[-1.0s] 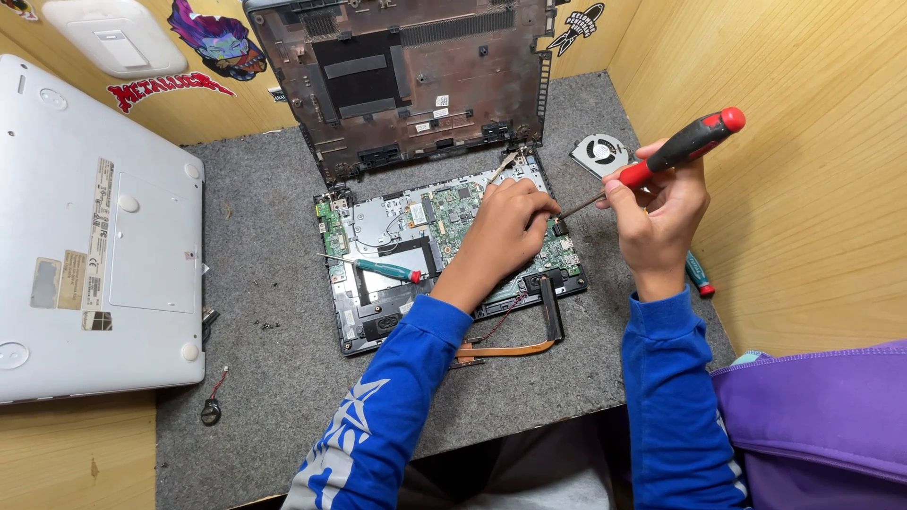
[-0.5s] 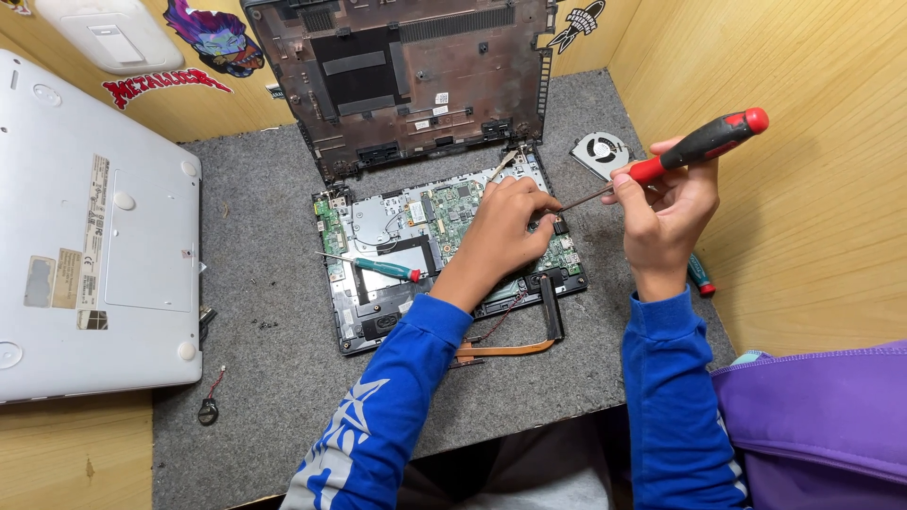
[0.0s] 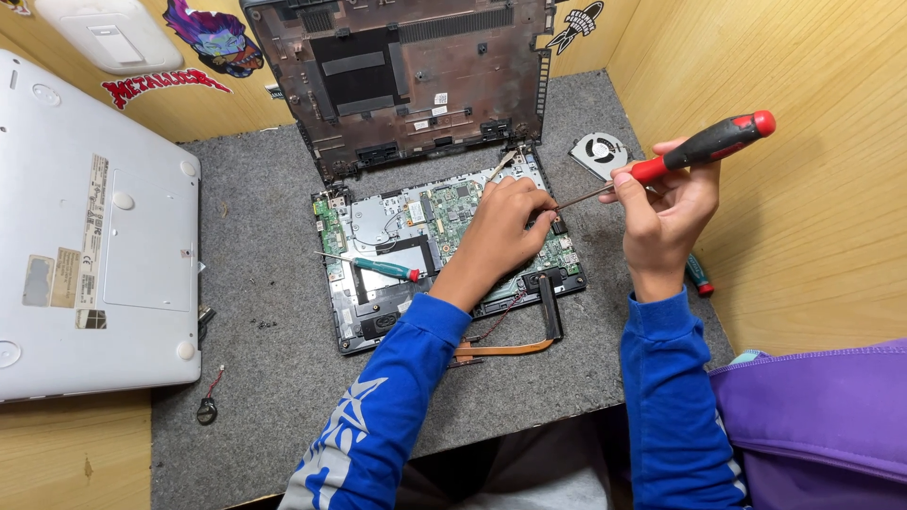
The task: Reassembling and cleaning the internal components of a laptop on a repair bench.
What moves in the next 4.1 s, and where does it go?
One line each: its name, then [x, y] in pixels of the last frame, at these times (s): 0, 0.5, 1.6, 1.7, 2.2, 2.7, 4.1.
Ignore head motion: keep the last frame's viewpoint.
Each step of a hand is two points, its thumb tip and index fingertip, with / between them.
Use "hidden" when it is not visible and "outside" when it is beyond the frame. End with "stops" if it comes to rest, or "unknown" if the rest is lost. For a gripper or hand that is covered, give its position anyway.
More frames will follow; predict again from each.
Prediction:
left hand: [552, 215]/[551, 216] [551, 201]/[557, 203] [549, 199]/[557, 198] [550, 201]/[557, 198] [547, 197]/[556, 200] [552, 202]/[557, 203] [543, 206]/[547, 209]

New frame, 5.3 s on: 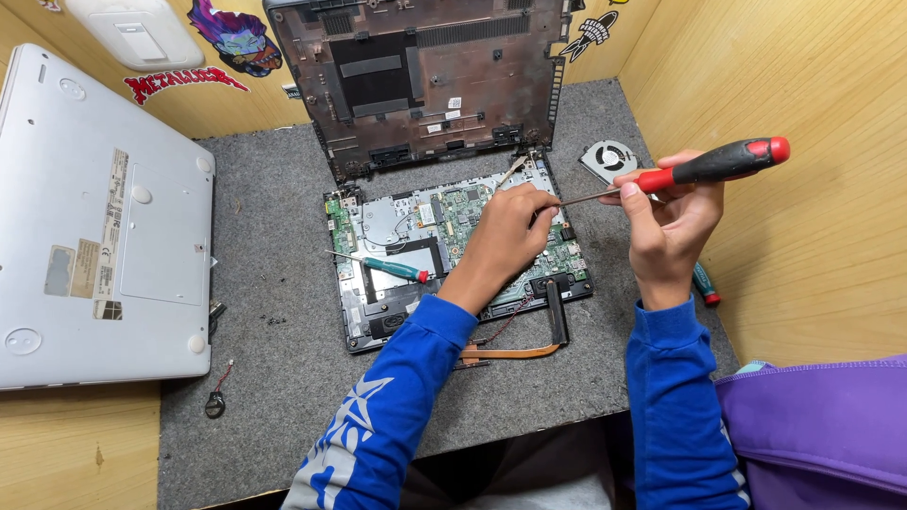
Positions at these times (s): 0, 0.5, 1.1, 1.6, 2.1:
right hand: [624, 177]/[659, 166] [619, 182]/[651, 172] [637, 176]/[671, 163] [640, 174]/[677, 161] [644, 180]/[679, 160]

